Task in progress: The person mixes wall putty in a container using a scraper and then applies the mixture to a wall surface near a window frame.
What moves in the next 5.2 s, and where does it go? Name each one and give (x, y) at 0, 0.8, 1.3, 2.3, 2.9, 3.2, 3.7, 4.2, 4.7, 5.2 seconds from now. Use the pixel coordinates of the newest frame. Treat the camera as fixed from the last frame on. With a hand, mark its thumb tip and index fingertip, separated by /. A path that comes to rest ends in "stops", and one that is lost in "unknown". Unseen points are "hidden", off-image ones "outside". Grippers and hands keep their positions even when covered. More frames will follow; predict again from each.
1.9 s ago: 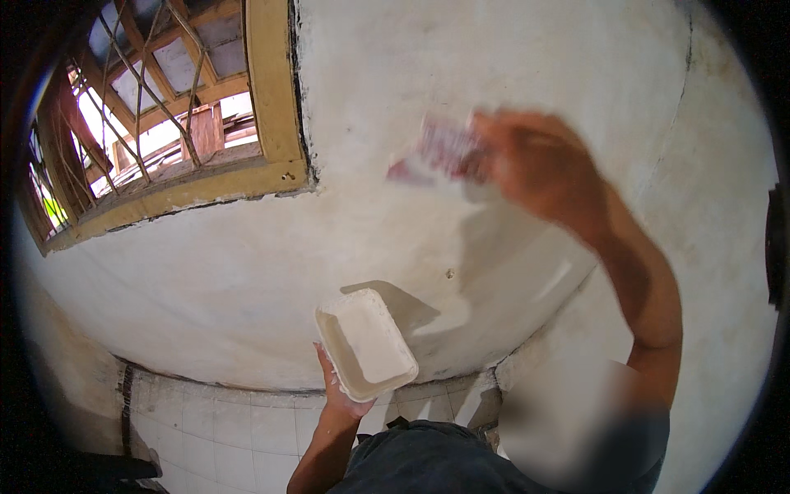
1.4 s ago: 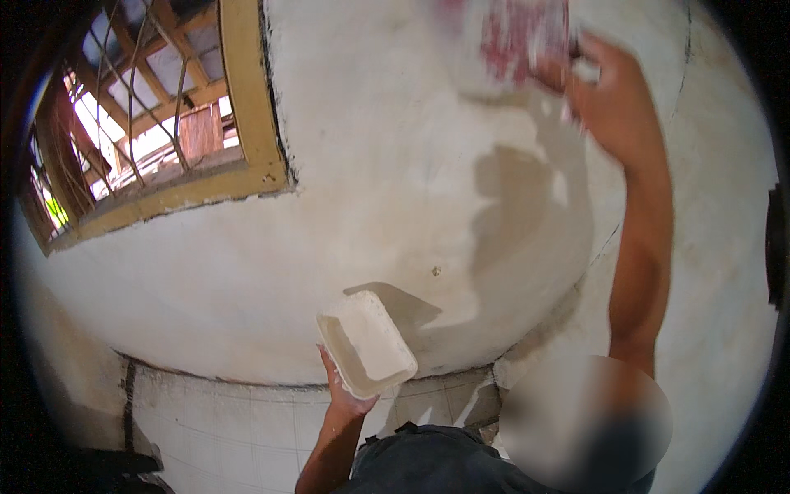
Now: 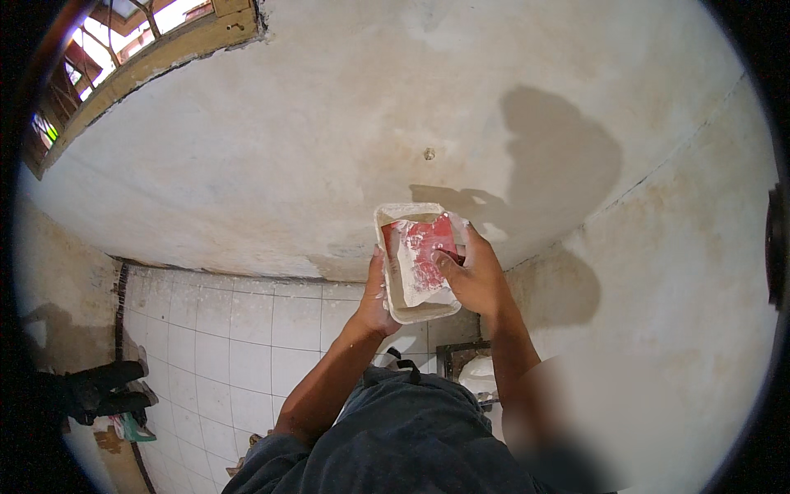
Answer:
white rectangular putty container: (415, 264) (380, 253) (392, 248) (384, 247) (381, 244) (383, 247) (375, 238) (367, 232) (364, 235) (373, 238)
red putty scraper: (423, 253) (422, 249) (550, 130) (559, 78) (580, 74) (580, 17) (517, 86) (534, 79) (551, 72) (684, 45)
left hand: (373, 241)/(432, 236) (322, 236)/(383, 221) (319, 228)/(387, 209) (315, 234)/(375, 213) (314, 234)/(373, 211) (315, 234)/(379, 214) (310, 233)/(370, 204) (304, 233)/(365, 202) (300, 236)/(360, 207) (313, 241)/(367, 209)
right hand: (437, 255)/(448, 220) (457, 286)/(453, 247) (552, 158)/(573, 134) (559, 75)/(578, 77) (594, 82)/(621, 78) (609, 37)/(625, 27) (528, 91)/(543, 84) unknown

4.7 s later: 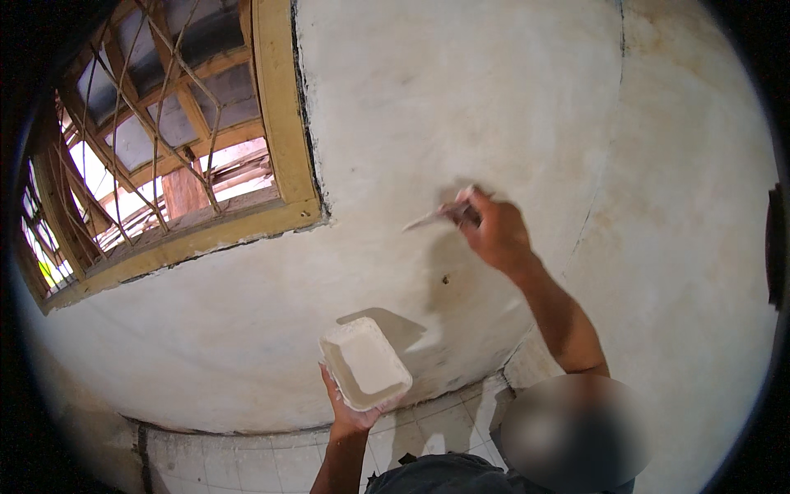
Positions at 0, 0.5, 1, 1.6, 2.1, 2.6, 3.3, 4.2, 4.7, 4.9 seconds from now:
white rectangular putty container: (365, 363) (372, 365) (377, 365) (383, 365) (418, 357) (450, 353) (482, 356) (494, 351) (489, 360) (488, 365)
red putty scraper: (442, 214) (496, 134) (554, 41) (497, 43) (571, 38) (451, 148) (505, 342) (495, 341) (505, 339) (517, 334)
right hand: (458, 213)/(469, 199) (525, 158)/(516, 134) (563, 62)/(573, 33) (503, 87)/(501, 70) (568, 54)/(574, 59) (462, 167)/(453, 149) (517, 328)/(517, 304) (501, 334)/(498, 306) (520, 329)/(515, 307) (540, 327)/(535, 303)

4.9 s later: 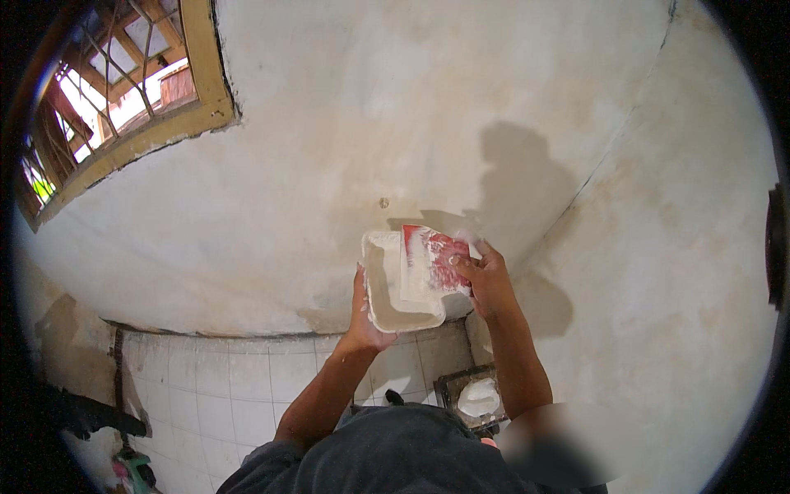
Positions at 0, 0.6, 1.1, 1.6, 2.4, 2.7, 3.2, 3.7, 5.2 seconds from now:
white rectangular putty container: (401, 282) (385, 298) (361, 293) (342, 300) (353, 292) (352, 297) (352, 303) (353, 310) (351, 314)
red putty scraper: (434, 261) (571, 16) outside hidden hidden hidden outside outside (470, 48)
left hand: (359, 266)/(402, 256) (331, 283)/(386, 269) (302, 292)/(353, 267) (294, 306)/(323, 278) (299, 295)/(340, 275) (298, 303)/(341, 280) unknown
right hand: (456, 260)/(459, 238) (576, 22)/(565, 11) outside unknown

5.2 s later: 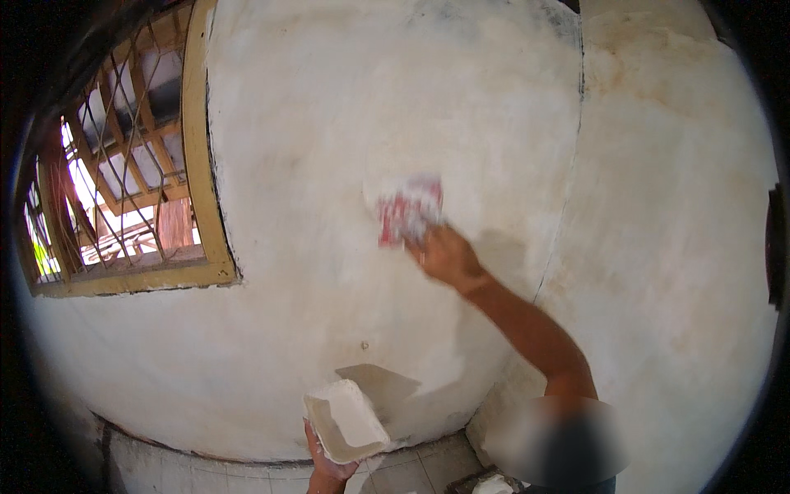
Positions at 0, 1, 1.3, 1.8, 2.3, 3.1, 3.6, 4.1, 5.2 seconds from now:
white rectangular putty container: (347, 421) (376, 407) (383, 408) (387, 409) (393, 412) (366, 412) stops
red putty scraper: (409, 210) (403, 398) (401, 401) (405, 401) (396, 404) (408, 403) (402, 381) (393, 281) (430, 197)
left hand: (304, 421)/(341, 402) (341, 398)/(377, 386) (348, 398)/(385, 388) (354, 399)/(390, 389) (362, 400)/(395, 392) (326, 399)/(370, 389) (328, 400)/(368, 388) (320, 400)/(360, 384) (323, 408)/(356, 389)
right hand: (408, 239)/(403, 224) (419, 387)/(425, 366) (414, 393)/(420, 372) (416, 393)/(423, 372) (408, 397)/(414, 377) (424, 396)/(422, 388) (427, 385)/(428, 371) (405, 293)/(414, 283) (441, 197)/(461, 184)

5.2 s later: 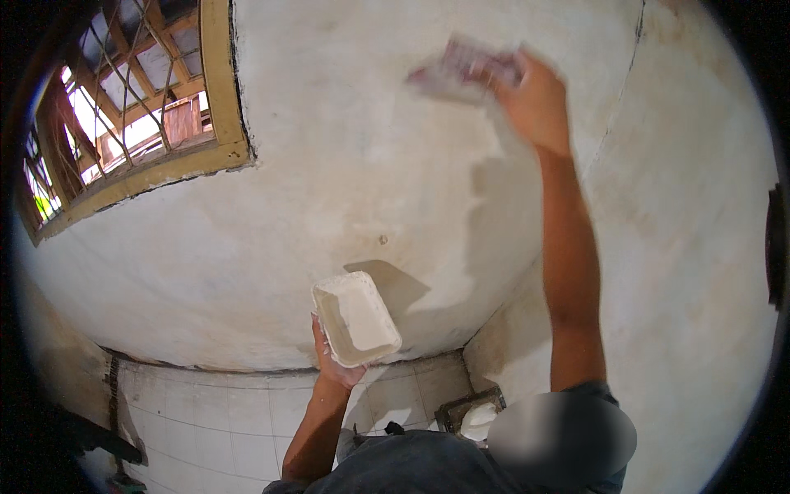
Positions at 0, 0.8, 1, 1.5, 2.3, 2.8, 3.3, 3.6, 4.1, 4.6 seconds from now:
white rectangular putty container: (355, 319) (368, 317) (373, 314) (374, 317) (354, 313) (353, 321) (358, 323) (358, 325) (360, 325) (349, 328)
red putty scraper: (459, 69) (443, 121) (430, 109) (436, 134) (416, 160) (380, 310) (384, 317) (368, 319) (365, 317) (367, 305)
left hand: (310, 316)/(350, 296) (325, 317)/(361, 296) (331, 312)/(367, 292) (331, 317)/(367, 295) (308, 310)/(349, 289) (312, 314)/(354, 299) (319, 310)/(364, 300) (323, 309)/(365, 300) (329, 309)/(367, 301) (308, 316)/(354, 305)
right hand: (474, 70)/(501, 62) (463, 125)/(480, 112) (450, 112)/(468, 90) (451, 136)/(468, 115) (439, 159)/(449, 156) (402, 298)/(404, 274) (401, 308)/(412, 283) (382, 311)/(393, 289) (378, 307)/(386, 283) (391, 300)/(393, 283)

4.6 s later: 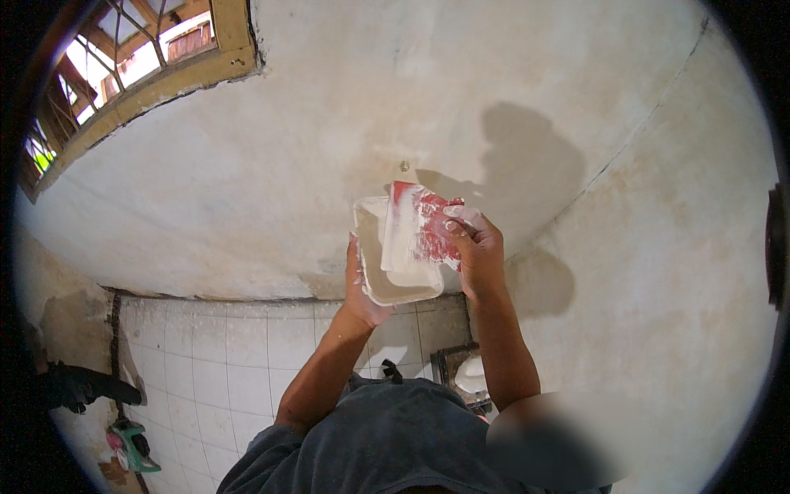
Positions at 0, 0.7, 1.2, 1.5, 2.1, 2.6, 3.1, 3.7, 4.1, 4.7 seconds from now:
white rectangular putty container: (395, 251) (383, 240) (389, 242) (390, 247) (398, 247) (409, 202) (373, 212) (342, 245) (338, 255) (341, 261)
red putty scraper: (420, 227) (427, 233) (414, 236) (396, 237) (405, 237) (463, 188) (488, 97) (471, 40) outside (457, 1)
left hand: (350, 237)/(399, 225) (329, 218)/(390, 206) (335, 223)/(397, 214) (338, 224)/(399, 216) (352, 220)/(407, 217) (348, 178)/(417, 172) (314, 198)/(373, 184) (290, 237)/(340, 219) (286, 248)/(337, 228) (291, 255)/(342, 235)
right hand: (449, 224)/(449, 206) (458, 226)/(464, 189) (441, 226)/(446, 203) (420, 231)/(426, 214) (433, 236)/(442, 206) (480, 198)/(481, 182) (481, 105)/(514, 103) (488, 51)/(514, 41) outside (490, 12)/outside

